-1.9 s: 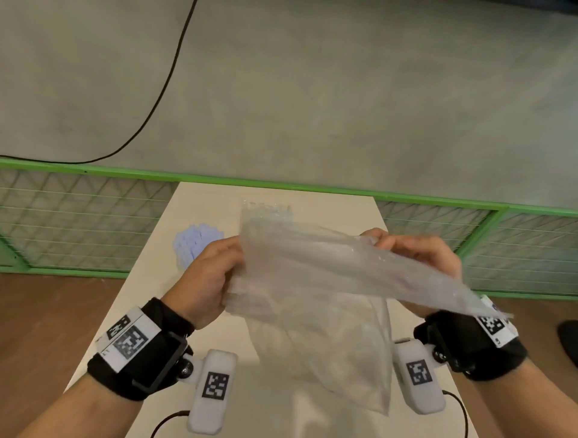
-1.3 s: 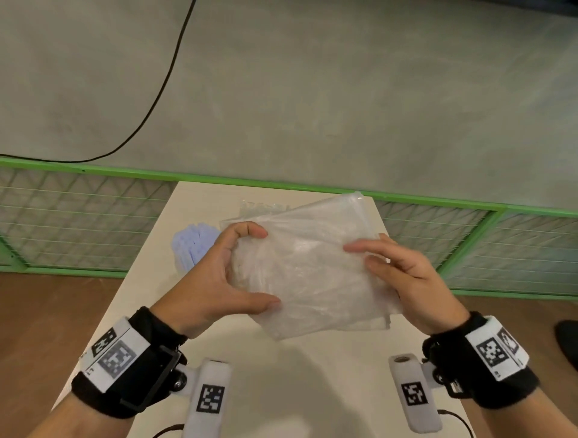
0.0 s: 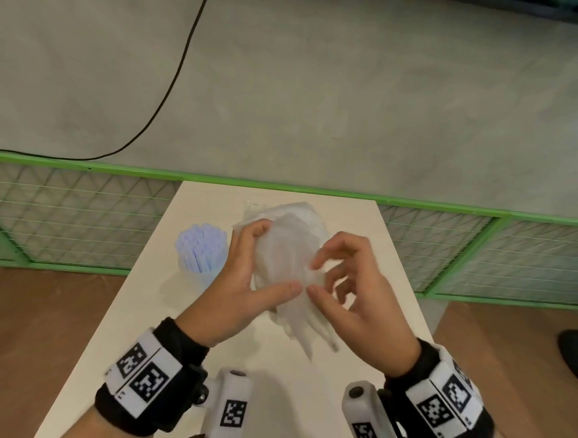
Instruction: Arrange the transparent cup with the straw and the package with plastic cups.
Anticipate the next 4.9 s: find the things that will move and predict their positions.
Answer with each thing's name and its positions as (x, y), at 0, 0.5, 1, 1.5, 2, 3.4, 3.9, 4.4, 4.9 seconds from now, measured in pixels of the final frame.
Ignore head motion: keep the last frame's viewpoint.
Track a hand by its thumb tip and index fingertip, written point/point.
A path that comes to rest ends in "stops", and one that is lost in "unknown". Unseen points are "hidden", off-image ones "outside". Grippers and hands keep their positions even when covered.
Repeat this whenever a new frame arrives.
empty clear plastic bag: (291, 266) (294, 270) (319, 286) (316, 311) (310, 265) (289, 273) (241, 261) (264, 251) (317, 255)
left hand: (299, 287)/(286, 223) (287, 305)/(268, 255) (306, 272)/(312, 255) (317, 274)/(330, 282) (306, 266)/(296, 256) (290, 282)/(309, 252) (252, 278)/(253, 220) (266, 258)/(275, 227) (331, 269)/(329, 218)
right hand: (310, 285)/(325, 249) (318, 282)/(311, 274) (317, 282)/(313, 254) (325, 289)/(324, 307) (323, 243)/(319, 239) (306, 240)/(270, 245) (260, 247)/(243, 248) (278, 244)/(265, 231) (338, 228)/(312, 234)

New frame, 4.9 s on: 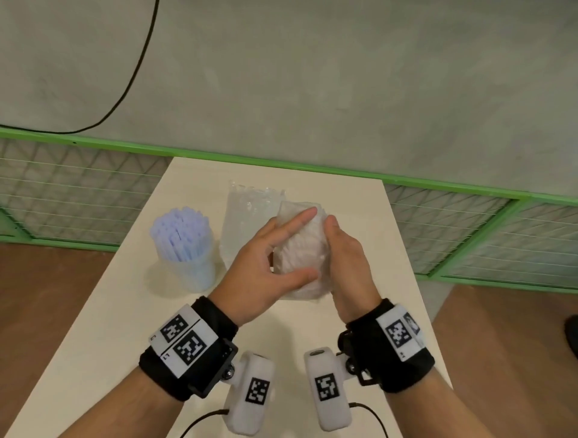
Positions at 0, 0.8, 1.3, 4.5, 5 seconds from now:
empty clear plastic bag: (302, 251) (351, 235) (358, 250) hidden hidden
left hand: (317, 270)/(316, 208) (345, 253)/(338, 241) (355, 255)/(357, 213) unknown
right hand: (329, 219)/(299, 226) (375, 220)/(350, 222) (368, 237)/(347, 222) (440, 289)/(437, 276) (262, 259)/(284, 246)

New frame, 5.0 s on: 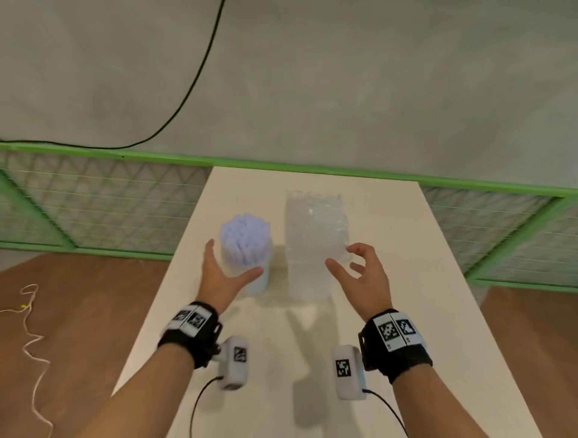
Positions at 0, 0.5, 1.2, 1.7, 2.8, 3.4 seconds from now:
transparent cup of blue straws: (247, 251) (263, 250) (285, 255) (289, 217) (297, 166) (296, 153)
clear package of plastic cups: (316, 244) (328, 248) (408, 268) (386, 210) (354, 163) (344, 149)
left hand: (260, 270)/(214, 241) (271, 263)/(242, 234) (306, 268)/(267, 238) (305, 225)/(271, 204) (309, 170)/(281, 154) (306, 154)/(283, 141)
right hand: (328, 260)/(347, 248) (330, 259)/(349, 260) (398, 284)/(444, 254) (378, 216)/(415, 199) (347, 162)/(374, 147) (337, 142)/(362, 133)

